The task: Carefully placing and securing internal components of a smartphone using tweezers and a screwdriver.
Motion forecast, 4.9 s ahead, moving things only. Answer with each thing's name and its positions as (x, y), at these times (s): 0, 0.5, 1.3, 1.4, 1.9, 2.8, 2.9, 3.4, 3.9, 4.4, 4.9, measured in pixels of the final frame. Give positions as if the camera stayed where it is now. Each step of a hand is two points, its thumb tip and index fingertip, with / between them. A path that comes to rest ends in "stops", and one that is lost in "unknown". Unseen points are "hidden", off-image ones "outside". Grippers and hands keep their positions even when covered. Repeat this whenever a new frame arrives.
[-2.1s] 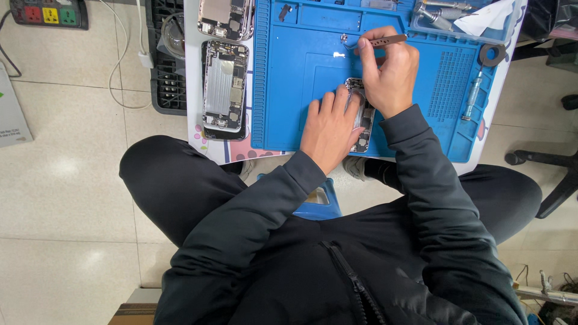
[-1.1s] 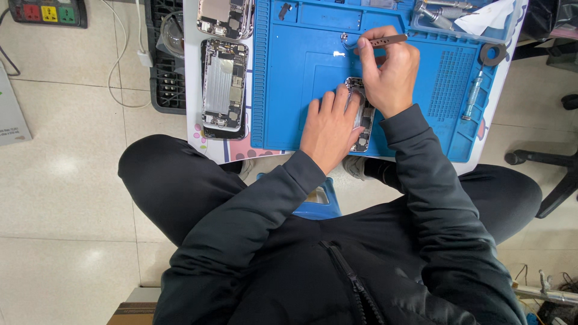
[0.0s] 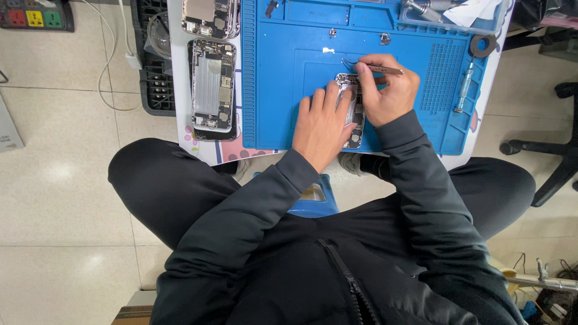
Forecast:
curved metal tweezers: (374, 68) (372, 68) (361, 34) (359, 35) (356, 36) (378, 65) (375, 65) (370, 67) (367, 65) (362, 40) (356, 40)
right hand: (360, 67)/(361, 59) (360, 66)/(359, 59) (345, 30)/(344, 31) (344, 31)/(344, 32) (342, 33)/(342, 32) (363, 59)/(364, 56) (362, 61)/(362, 58) (357, 64)/(358, 59) (354, 62)/(355, 58) (349, 36)/(346, 37) (343, 39)/(342, 33)

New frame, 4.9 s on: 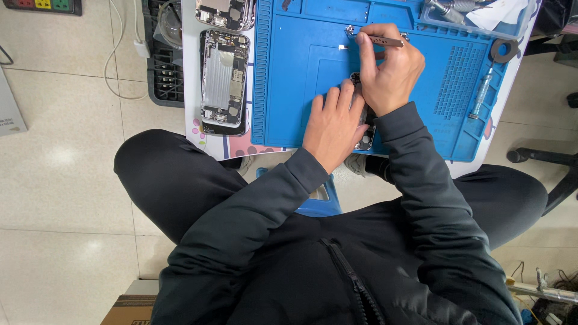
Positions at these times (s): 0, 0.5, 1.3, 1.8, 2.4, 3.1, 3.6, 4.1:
curved metal tweezers: (376, 39) (376, 41) (397, 73) (398, 71) (385, 45) (386, 46) (399, 56) (395, 63)
left hand: (365, 123)/(353, 99) (365, 124)/(353, 98) (366, 125)/(360, 91) stops
right hand: (362, 37)/(362, 31) (362, 37)/(362, 31) (387, 65)/(386, 63) (387, 63)/(385, 62) (375, 40)/(370, 39) (376, 42)/(371, 42) (384, 50)/(383, 50) (382, 56)/(381, 55)

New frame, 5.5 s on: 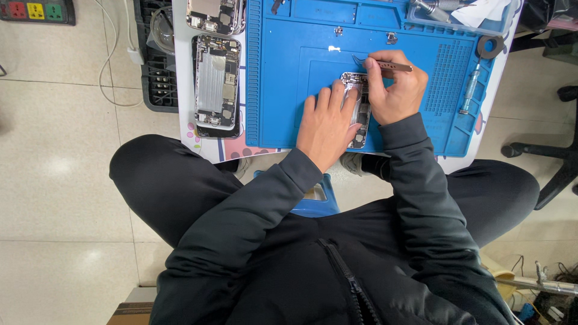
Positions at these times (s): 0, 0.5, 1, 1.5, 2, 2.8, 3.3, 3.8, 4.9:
curved metal tweezers: (383, 65) (376, 42) (373, 38) (374, 39) (412, 55) (436, 107) stops
light blue precision screwdriver: (471, 88) (471, 88) (471, 88) (471, 88) (471, 88) (471, 88) (471, 88) (477, 83) (397, 62)
left hand: (358, 123)/(350, 90) (357, 123)/(349, 92) (357, 123)/(349, 91) (357, 122)/(349, 92) (357, 124)/(352, 89) (364, 119)/(353, 84) (367, 115)/(356, 81) (363, 115)/(353, 82) (368, 116)/(352, 77)
right hand: (370, 59)/(370, 57) (365, 36)/(360, 38) (363, 34)/(359, 32) (363, 33)/(360, 34) (394, 47)/(392, 42) (396, 119)/(415, 89) (466, 91)/(487, 75) (476, 92)/(478, 99) (385, 58)/(393, 52)

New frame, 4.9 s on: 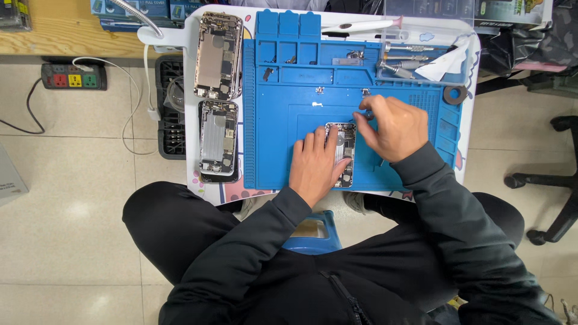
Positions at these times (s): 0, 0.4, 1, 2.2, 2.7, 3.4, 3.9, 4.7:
light blue precision screwdriver: (368, 115) (361, 121) (355, 121) hidden hidden hidden hidden (349, 127)
right hand: (358, 112)/(363, 107) (349, 119)/(353, 115) (344, 120)/(348, 116) (341, 117)/(335, 105) (340, 117)/(332, 107) (341, 119)/(336, 105) (343, 117)/(336, 107) (335, 117)/(339, 113)

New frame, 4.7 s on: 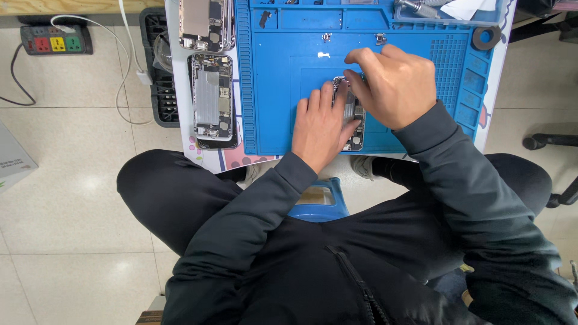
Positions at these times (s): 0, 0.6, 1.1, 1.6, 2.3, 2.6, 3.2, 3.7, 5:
curved metal tweezers: hidden hidden hidden hidden hidden (413, 94) (413, 94) (413, 94) (423, 65)
light blue precision screwdriver: (363, 78) (362, 79) (394, 72) (385, 66) (391, 65) (448, 54) (479, 70) (473, 81) (473, 81)
left hand: (359, 118)/(342, 82) (359, 119)/(341, 83) (357, 115)/(342, 83) (359, 98)/(339, 67) (368, 101)/(347, 65) (370, 102)/(348, 65) (366, 104)/(347, 58) (371, 102)/(353, 56) (361, 118)/(343, 77)
right hand: (346, 67)/(351, 61) (354, 75)/(355, 67) (384, 70)/(401, 57) (378, 62)/(389, 53) (385, 58)/(390, 57) (439, 53)/(450, 40) (477, 73)/(485, 68) (464, 66)/(471, 58) (404, 60)/(402, 54)

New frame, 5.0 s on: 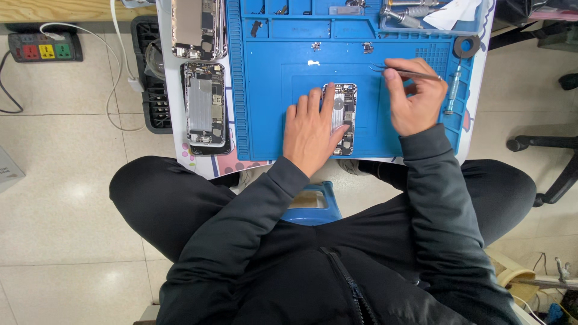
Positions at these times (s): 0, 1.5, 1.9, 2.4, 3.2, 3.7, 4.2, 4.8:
curved metal tweezers: (406, 73) (369, 73) (369, 74) (358, 56) (350, 53) (350, 54) (350, 54) (375, 60)
right hand: (389, 68)/(386, 62) (354, 71)/(357, 70) (354, 72)/(356, 69) (347, 52)/(342, 58) (339, 50)/(340, 50) (339, 50)/(339, 52) (339, 50)/(338, 53) (361, 55)/(364, 51)

